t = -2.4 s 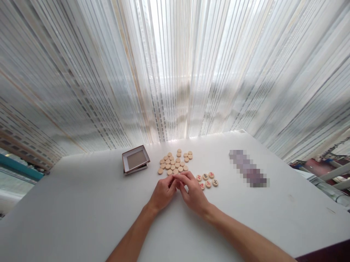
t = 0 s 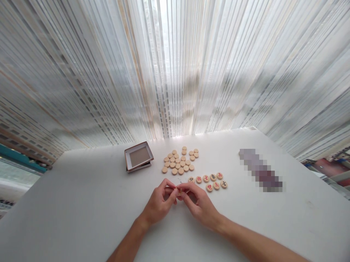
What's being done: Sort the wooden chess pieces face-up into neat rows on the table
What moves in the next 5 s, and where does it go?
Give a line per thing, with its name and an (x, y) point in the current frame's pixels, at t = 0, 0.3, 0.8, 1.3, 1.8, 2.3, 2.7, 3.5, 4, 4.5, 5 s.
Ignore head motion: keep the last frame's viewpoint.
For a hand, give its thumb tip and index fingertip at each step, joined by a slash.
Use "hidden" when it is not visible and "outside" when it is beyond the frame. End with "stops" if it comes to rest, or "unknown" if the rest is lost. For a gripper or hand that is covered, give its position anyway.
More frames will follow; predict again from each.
round wooden chess piece with red character: (179, 191) (180, 191) (179, 191) (180, 193) (180, 194) (179, 192) (200, 199) (201, 192) (200, 189) stops
left hand: (179, 190)/(176, 191) (179, 191)/(178, 188) (182, 196)/(181, 189) (184, 198)/(183, 191) (183, 199)/(182, 193) (180, 201)/(180, 193) (181, 202)/(180, 196) (181, 199)/(180, 197) (181, 198)/(180, 198) (178, 196)/(180, 198) (177, 196)/(179, 198)
right hand: (182, 194)/(178, 189) (183, 192)/(179, 186) (183, 191)/(182, 190) (184, 190)/(185, 193) (181, 193)/(183, 194) (183, 194)/(181, 194) (203, 200)/(202, 202) (206, 212)/(198, 194) (207, 211)/(201, 192) (207, 158)/(202, 152) (197, 152)/(193, 152)

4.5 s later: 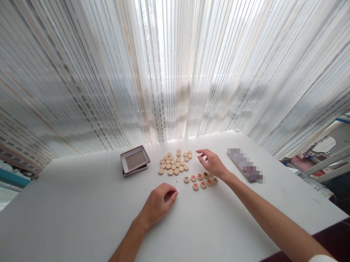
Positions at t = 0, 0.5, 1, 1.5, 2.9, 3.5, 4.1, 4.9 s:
round wooden chess piece with red character: (190, 152) (188, 152) (186, 156) hidden hidden (172, 188) (174, 190) (177, 185)
left hand: (175, 192)/(177, 195) (174, 193)/(176, 195) (171, 187)/(173, 183) (172, 186)/(174, 182) (174, 190)/(173, 200) (173, 191)/(173, 200) (172, 187)/(175, 199) (175, 184)/(174, 182)
right hand: (200, 157)/(195, 153) (191, 153)/(187, 153) (189, 158)/(185, 155) (180, 175)/(175, 174) (179, 195)/(170, 186) (177, 194)/(171, 184) (177, 197)/(172, 186) (179, 191)/(174, 181)

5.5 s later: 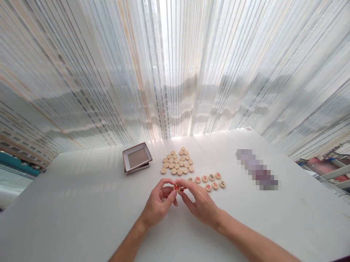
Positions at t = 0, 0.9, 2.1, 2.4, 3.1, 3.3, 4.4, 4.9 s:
round wooden chess piece with red character: (177, 187) (164, 175) (171, 180) (180, 189) (180, 191) (180, 191) (192, 191) (192, 191)
left hand: (177, 191)/(175, 186) (165, 178)/(164, 174) (173, 184)/(171, 177) (179, 194)/(181, 187) (169, 193)/(179, 188) (167, 191)/(177, 189) (168, 192)/(177, 192) (168, 191)/(176, 192)
right hand: (183, 194)/(178, 182) (173, 226)/(182, 226) (174, 226)/(184, 225) (176, 229)/(184, 230) (181, 210)/(181, 210) (183, 216)/(180, 209) (201, 166)/(196, 160) (192, 170)/(194, 169)

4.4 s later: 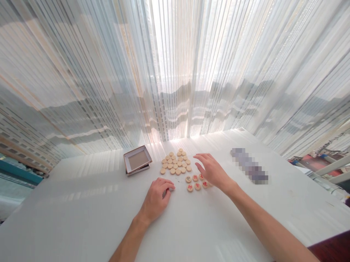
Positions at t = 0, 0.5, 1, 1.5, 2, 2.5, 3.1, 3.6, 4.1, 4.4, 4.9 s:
round wooden chess piece with red character: (189, 168) (188, 167) (183, 177) hidden hidden hidden (176, 187) stops
left hand: (167, 190)/(176, 189) (168, 189)/(175, 189) (173, 189)/(178, 187) (177, 195)/(178, 196) (176, 193)/(173, 197) (175, 193)/(175, 192) (174, 194)/(177, 188) (175, 191)/(176, 188) (177, 194)/(178, 185) stops
right hand: (197, 164)/(192, 159) (189, 168)/(192, 168) (186, 180)/(183, 177) (182, 195)/(177, 195) (183, 195)/(173, 192) (183, 192)/(173, 189) (183, 192)/(176, 190) (182, 189)/(177, 186) stops

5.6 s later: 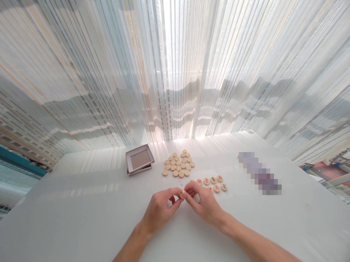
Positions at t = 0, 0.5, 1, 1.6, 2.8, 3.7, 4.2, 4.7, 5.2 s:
left hand: (181, 199)/(183, 194) (181, 200)/(182, 191) (181, 200)/(183, 191) (182, 201)/(183, 192) (181, 198)/(181, 190) (180, 194)/(179, 193) stops
right hand: (185, 194)/(184, 196) (187, 193)/(184, 194) (185, 196)/(184, 195) (186, 194)/(184, 196) (187, 195)/(183, 194) (186, 199)/(180, 195) (186, 197)/(180, 194) (185, 201)/(180, 195) (184, 202)/(181, 196)

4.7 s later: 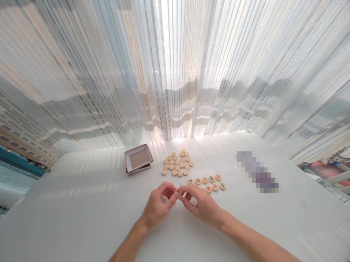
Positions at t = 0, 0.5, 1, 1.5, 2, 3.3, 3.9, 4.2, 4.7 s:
round wooden chess piece with red character: (180, 193) (181, 193) (181, 192) (186, 184) (184, 184) hidden hidden hidden hidden
round wooden chess piece with blank face: (185, 172) (185, 172) (185, 172) (185, 172) (185, 172) (186, 172) (188, 172) (193, 170) (193, 170)
left hand: (178, 193)/(177, 192) (178, 193)/(178, 193) (178, 194)/(180, 190) (179, 194)/(180, 196) (179, 193)/(180, 196) (182, 201)/(189, 188) (183, 202)/(188, 185) stops
right hand: (183, 199)/(178, 194) (183, 201)/(179, 194) (185, 196)/(180, 193) (189, 186)/(186, 185) (186, 187)/(184, 188) (194, 181)/(184, 173) (196, 180)/(186, 176) (201, 176)/(192, 174) (196, 178)/(191, 176)

